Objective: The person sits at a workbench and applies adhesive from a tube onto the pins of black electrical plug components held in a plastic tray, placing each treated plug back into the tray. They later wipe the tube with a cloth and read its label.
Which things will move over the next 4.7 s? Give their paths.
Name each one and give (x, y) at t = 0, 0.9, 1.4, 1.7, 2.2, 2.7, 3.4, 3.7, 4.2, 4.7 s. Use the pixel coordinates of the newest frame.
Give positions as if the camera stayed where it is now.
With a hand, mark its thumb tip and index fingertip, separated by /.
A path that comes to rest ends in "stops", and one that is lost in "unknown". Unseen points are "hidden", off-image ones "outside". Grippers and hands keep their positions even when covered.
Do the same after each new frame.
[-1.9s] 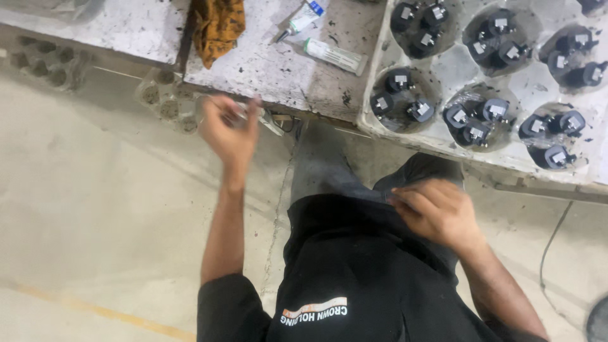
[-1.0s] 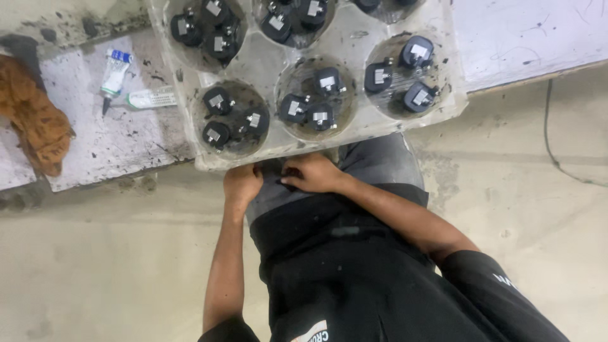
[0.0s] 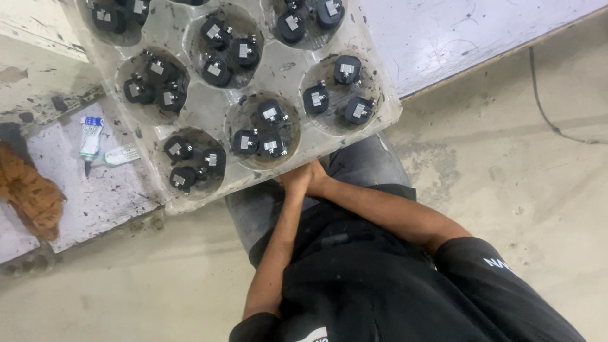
left hand: (307, 146)/(297, 139) (292, 144)/(280, 129) (295, 141)/(284, 131) (294, 139)/(284, 130) (303, 137)/(292, 128) (300, 138)/(293, 125) (315, 144)/(307, 133) (314, 150)/(305, 133) (308, 145)/(295, 126) (301, 137)/(284, 114)
right hand: (275, 180)/(272, 162) (271, 175)/(269, 160) (274, 172)/(271, 160) (272, 173)/(266, 154) (275, 164)/(271, 148) (279, 163)/(272, 143) (282, 156)/(285, 139) (265, 173)/(269, 162) (257, 164)/(258, 159) (259, 169)/(253, 158)

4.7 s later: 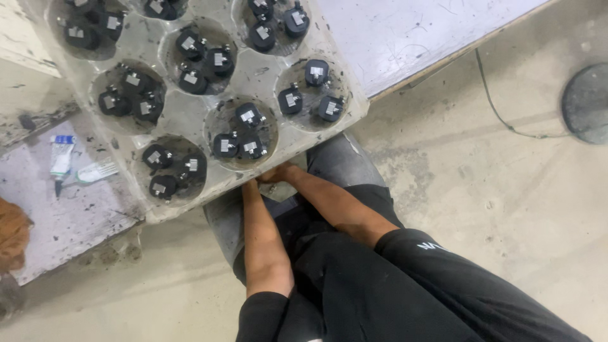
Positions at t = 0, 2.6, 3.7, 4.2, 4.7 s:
left hand: (279, 144)/(261, 123) (79, 201)/(52, 197) (92, 206)/(79, 201) stops

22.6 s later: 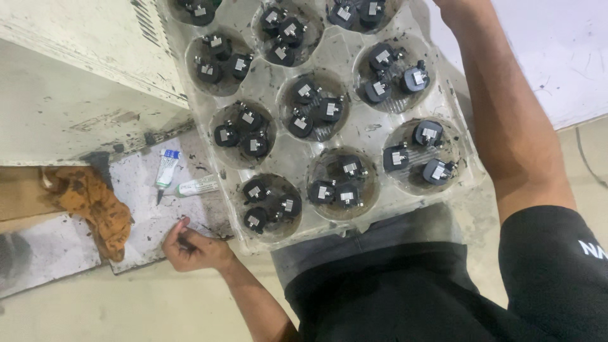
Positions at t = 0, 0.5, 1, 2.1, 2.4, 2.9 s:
stained orange cloth: (95, 207) (95, 207) (95, 207) (113, 214) (108, 217) (116, 231)
white adhesive tube with blue end and black nozzle: (166, 171) (166, 171) (166, 171) (176, 171) (171, 175) (134, 276)
left hand: (180, 229)/(182, 225) (182, 231)/(180, 224) (183, 229)/(177, 225) (114, 249)/(103, 249) (122, 245)/(118, 250) (156, 264)/(151, 261)

